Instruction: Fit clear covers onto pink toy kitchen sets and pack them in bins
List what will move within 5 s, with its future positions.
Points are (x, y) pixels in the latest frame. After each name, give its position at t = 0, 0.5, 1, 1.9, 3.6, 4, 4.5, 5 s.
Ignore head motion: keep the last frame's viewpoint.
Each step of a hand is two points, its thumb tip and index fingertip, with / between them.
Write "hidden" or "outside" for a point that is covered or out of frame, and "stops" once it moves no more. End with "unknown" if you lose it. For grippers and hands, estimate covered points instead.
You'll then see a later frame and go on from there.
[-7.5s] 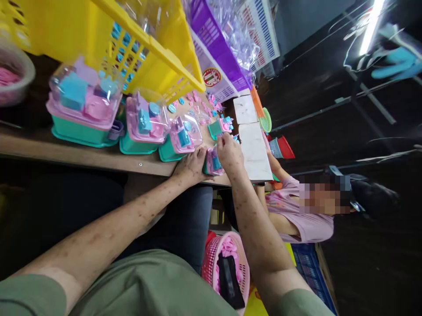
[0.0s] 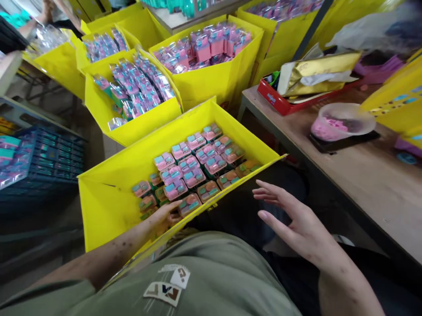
right hand: (263, 212)/(260, 184) (298, 247)/(299, 212) unknown

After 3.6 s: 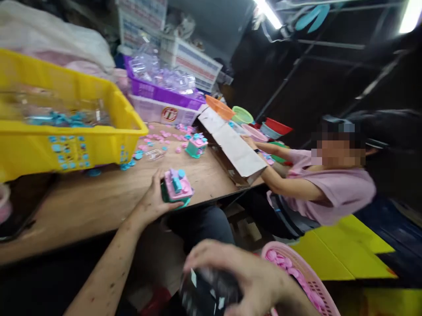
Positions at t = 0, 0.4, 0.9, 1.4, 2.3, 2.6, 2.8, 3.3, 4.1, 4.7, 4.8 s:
pink and teal toy kitchen set: (177, 188) (175, 187) (175, 186) (176, 185) (160, 188) (113, 188) stops
pink and teal toy kitchen set: (196, 146) (196, 146) (196, 146) (196, 146) (196, 146) (196, 146) (196, 146) (190, 149) (183, 187) stops
clear plastic cover: (208, 293) (166, 181) (169, 182) (170, 181) (157, 182) (110, 178) stops
clear plastic cover: (155, 154) (155, 154) (155, 154) (155, 154) (155, 154) (155, 154) (155, 154) (191, 133) (197, 161) (179, 177) (178, 177)
left hand: (180, 203)/(160, 167) (182, 205)/(161, 168) (183, 207)/(162, 169) (183, 206)/(164, 169) (163, 204)/(148, 170) (117, 198)/(80, 168) unknown
right hand: (213, 293)/(185, 248) (164, 169)/(158, 156) (164, 179)/(157, 166) (163, 178)/(157, 165) (161, 166)/(156, 153) (158, 160)/(156, 150) (166, 151)/(167, 149) (181, 141)/(191, 138) (202, 151)/(189, 143) (172, 169)/(167, 160) (172, 170)/(165, 162)

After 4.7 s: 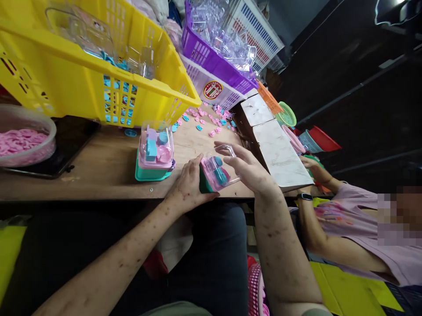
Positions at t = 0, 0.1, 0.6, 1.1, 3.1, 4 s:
pink and teal toy kitchen set: (155, 156) (155, 156) (155, 156) (155, 156) (146, 165) (157, 150)
pink and teal toy kitchen set: (214, 175) (213, 175) (215, 176) (216, 176) (203, 165) (161, 162)
clear plastic cover: (156, 145) (156, 145) (156, 145) (156, 145) (147, 156) (167, 142)
clear plastic cover: (222, 168) (220, 167) (220, 172) (220, 172) (211, 161) (166, 152)
left hand: (217, 195)/(205, 154) (216, 195)/(205, 154) (215, 195)/(208, 158) (217, 196)/(209, 159) (157, 166)/(151, 130) (147, 156)/(128, 117)
right hand: (222, 157)/(214, 144) (220, 158)/(211, 145) (218, 163)/(210, 153) (217, 162)/(210, 155) (205, 166)/(226, 136) (171, 183)/(187, 153)

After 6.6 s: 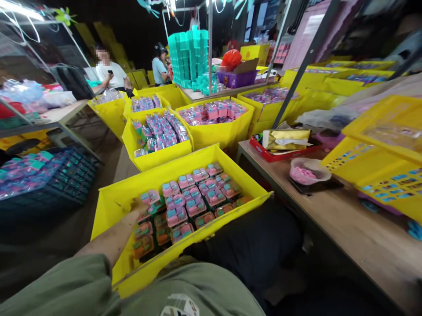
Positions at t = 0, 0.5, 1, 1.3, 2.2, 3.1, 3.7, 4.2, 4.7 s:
pink and teal toy kitchen set: hidden hidden (263, 208) (228, 191) (135, 210) (137, 212) stops
clear plastic cover: hidden hidden (262, 202) (219, 186) (135, 206) (137, 206) (138, 208) (137, 211) (135, 212)

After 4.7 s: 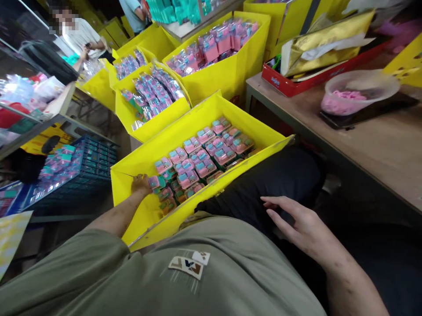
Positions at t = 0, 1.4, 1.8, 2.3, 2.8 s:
left hand: (152, 189)/(147, 179) (150, 180)/(142, 171) (155, 182)/(142, 169) unknown
right hand: (268, 208)/(261, 200) (270, 214)/(264, 201) (270, 213)/(263, 201) (277, 205)/(271, 196) (300, 217)/(298, 203)

